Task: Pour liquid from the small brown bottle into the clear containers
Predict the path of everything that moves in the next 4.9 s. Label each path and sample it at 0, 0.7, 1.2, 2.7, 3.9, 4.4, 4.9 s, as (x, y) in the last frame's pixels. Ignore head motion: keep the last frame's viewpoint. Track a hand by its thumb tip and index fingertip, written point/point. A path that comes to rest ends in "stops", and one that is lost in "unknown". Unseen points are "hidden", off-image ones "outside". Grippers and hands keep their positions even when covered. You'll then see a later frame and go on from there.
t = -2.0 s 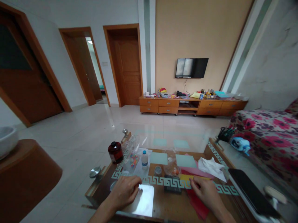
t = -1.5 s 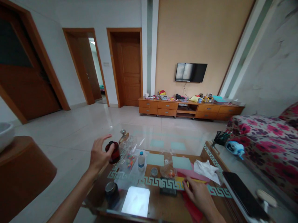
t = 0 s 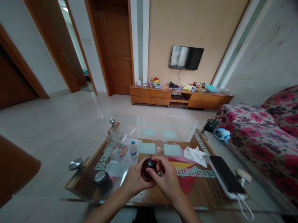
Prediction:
small brown bottle: (149, 170) (149, 172) (150, 172) (150, 171) (151, 171) (149, 171) (158, 172)
black bottle cap: (151, 164) (150, 164) (152, 165) (151, 165) (173, 152) stops
left hand: (153, 180)/(152, 165) (156, 183)/(153, 166) (158, 184)/(154, 165) (157, 185)/(154, 165) (155, 186)/(151, 163) (155, 187)/(150, 163) (145, 183)/(145, 157)
right hand: (149, 170)/(152, 162) (154, 166)/(156, 152) (158, 164)/(157, 153) (155, 167)/(158, 153) (173, 154)/(173, 150) (164, 166)/(163, 153) (153, 186)/(156, 165)

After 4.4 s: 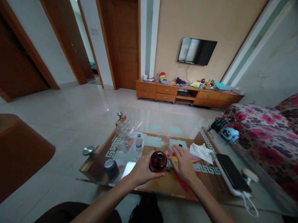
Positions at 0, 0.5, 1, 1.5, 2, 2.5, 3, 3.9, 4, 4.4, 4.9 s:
small brown bottle: (158, 162) (166, 164) (177, 152) (179, 153) (179, 152) (178, 153) (179, 154) (176, 154) stops
clear square container: (121, 129) (121, 129) (121, 129) (127, 134) (139, 139) (162, 159) stops
left hand: (165, 176)/(160, 154) (156, 171)/(156, 148) (126, 139)/(124, 129) (130, 138)/(127, 131) (139, 144)/(138, 139) (158, 165)/(162, 151) (157, 166)/(160, 152) (157, 168)/(159, 150) stops
right hand: (173, 158)/(172, 146) (162, 175)/(165, 157) (173, 160)/(178, 148) (174, 160)/(179, 149) (175, 161)/(180, 149) (174, 162)/(180, 147) (177, 161)/(183, 146) (181, 161)/(181, 147) stops

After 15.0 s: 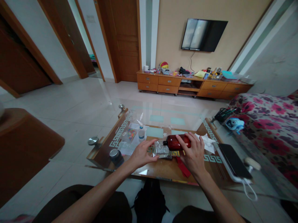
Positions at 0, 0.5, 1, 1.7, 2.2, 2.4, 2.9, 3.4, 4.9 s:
small brown bottle: (176, 142) (176, 143) (176, 142) (176, 143) (176, 143) (177, 142) (183, 140) (185, 140) (190, 143)
clear square container: (161, 149) (161, 149) (161, 149) (161, 149) (161, 150) (161, 149) (161, 149) (160, 148) (179, 124)
left hand: (157, 156)/(158, 140) (157, 156)/(158, 140) (157, 157)/(158, 140) (157, 156)/(158, 140) (157, 156)/(158, 140) (157, 156)/(158, 140) (157, 157)/(158, 140) (157, 157)/(158, 141) (169, 126)/(166, 114)
right hand: (182, 148)/(178, 136) (182, 148)/(177, 136) (183, 148)/(177, 136) (182, 148)/(177, 136) (184, 149)/(178, 135) (183, 150)/(179, 135) (177, 146)/(185, 135) (179, 145)/(186, 137) (186, 149)/(192, 137)

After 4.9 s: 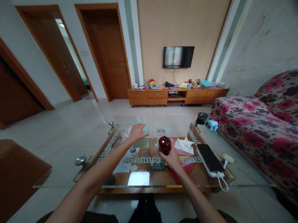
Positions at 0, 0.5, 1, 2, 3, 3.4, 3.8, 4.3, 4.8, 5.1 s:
small brown bottle: (164, 146) (167, 144) (165, 145) (154, 144) (150, 143) stops
clear square container: (124, 131) (124, 131) (134, 145) (146, 150) (150, 152) stops
left hand: (148, 134)/(145, 124) (110, 132)/(106, 129) (126, 158)/(130, 141) (136, 159)/(138, 147) (138, 161)/(139, 147) stops
right hand: (161, 152)/(166, 140) (162, 150)/(169, 140) (160, 151)/(167, 141) (156, 154)/(155, 138) (157, 147)/(149, 136) stops

